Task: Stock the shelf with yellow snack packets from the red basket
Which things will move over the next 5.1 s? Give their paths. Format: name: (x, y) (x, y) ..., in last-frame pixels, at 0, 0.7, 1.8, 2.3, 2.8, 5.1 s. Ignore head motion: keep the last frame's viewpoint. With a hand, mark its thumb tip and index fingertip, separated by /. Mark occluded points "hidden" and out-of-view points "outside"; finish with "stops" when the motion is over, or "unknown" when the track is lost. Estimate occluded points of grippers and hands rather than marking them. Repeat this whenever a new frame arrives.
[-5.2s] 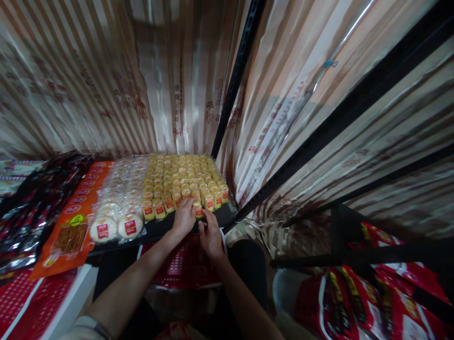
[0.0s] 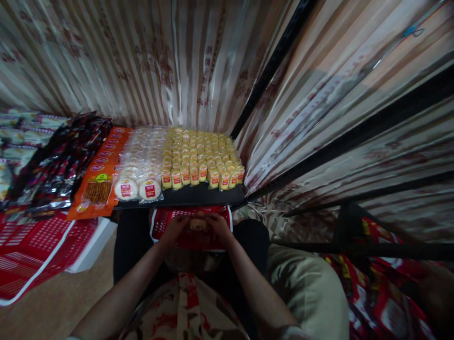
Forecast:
yellow snack packet with red label: (198, 225) (198, 218) (203, 195) (205, 180) stops
left hand: (191, 218)/(190, 220) (192, 216)/(189, 216) (205, 204)/(202, 198) (203, 188)/(202, 183) (204, 187)/(201, 184) unknown
right hand: (205, 217)/(204, 218) (210, 220)/(209, 216) (213, 199)/(215, 192) (212, 195)/(206, 189) (214, 192)/(209, 184) unknown

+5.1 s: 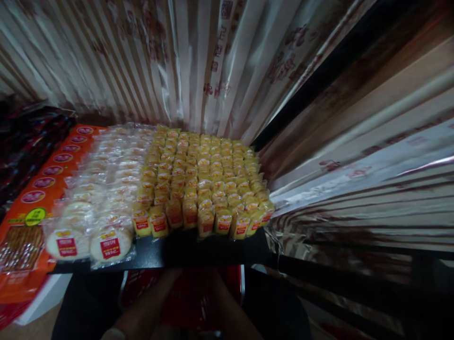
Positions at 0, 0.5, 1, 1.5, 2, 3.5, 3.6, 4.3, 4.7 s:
yellow snack packet with red label: hidden hidden hidden (183, 282) (179, 240) (190, 224) stops

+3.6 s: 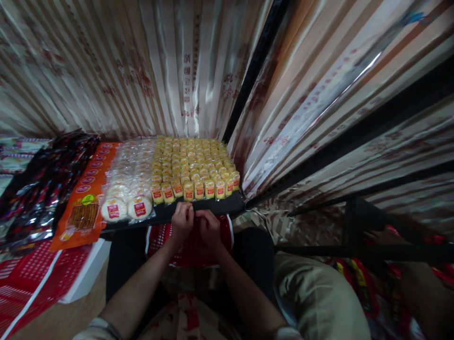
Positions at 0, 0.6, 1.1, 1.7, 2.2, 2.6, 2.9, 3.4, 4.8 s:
yellow snack packet with red label: hidden hidden hidden hidden hidden (189, 239) (184, 238) (169, 200) (178, 191)
left hand: (190, 209)/(193, 210) (203, 240)/(206, 242) unknown

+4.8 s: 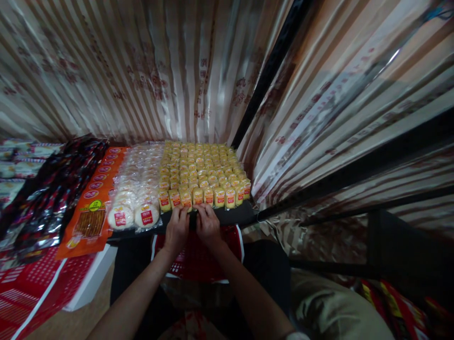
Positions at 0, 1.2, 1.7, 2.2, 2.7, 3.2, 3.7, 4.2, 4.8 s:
yellow snack packet with red label: hidden hidden hidden hidden (193, 245) (188, 244) (186, 246) (188, 242) (189, 226)
left hand: (187, 215)/(190, 208) (210, 251)/(213, 256) unknown

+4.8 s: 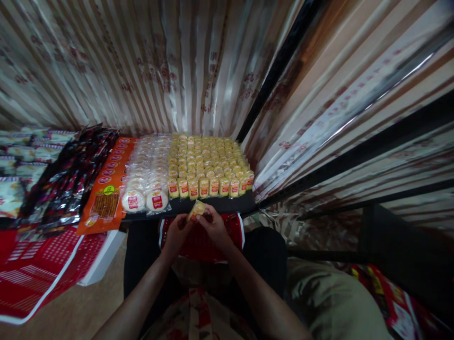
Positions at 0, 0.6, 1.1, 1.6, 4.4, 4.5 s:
yellow snack packet with red label: (197, 211) (187, 202) (183, 191) stops
left hand: (195, 220)/(192, 217) (186, 208)/(184, 205) (183, 199)/(179, 194) (183, 197)/(181, 191) (192, 222)/(194, 226) (190, 226)/(192, 230)
right hand: (198, 216)/(198, 206) (197, 206)/(193, 194) (196, 203)/(192, 194) (197, 203)/(193, 194) (197, 229)/(192, 231) (198, 228)/(194, 229)

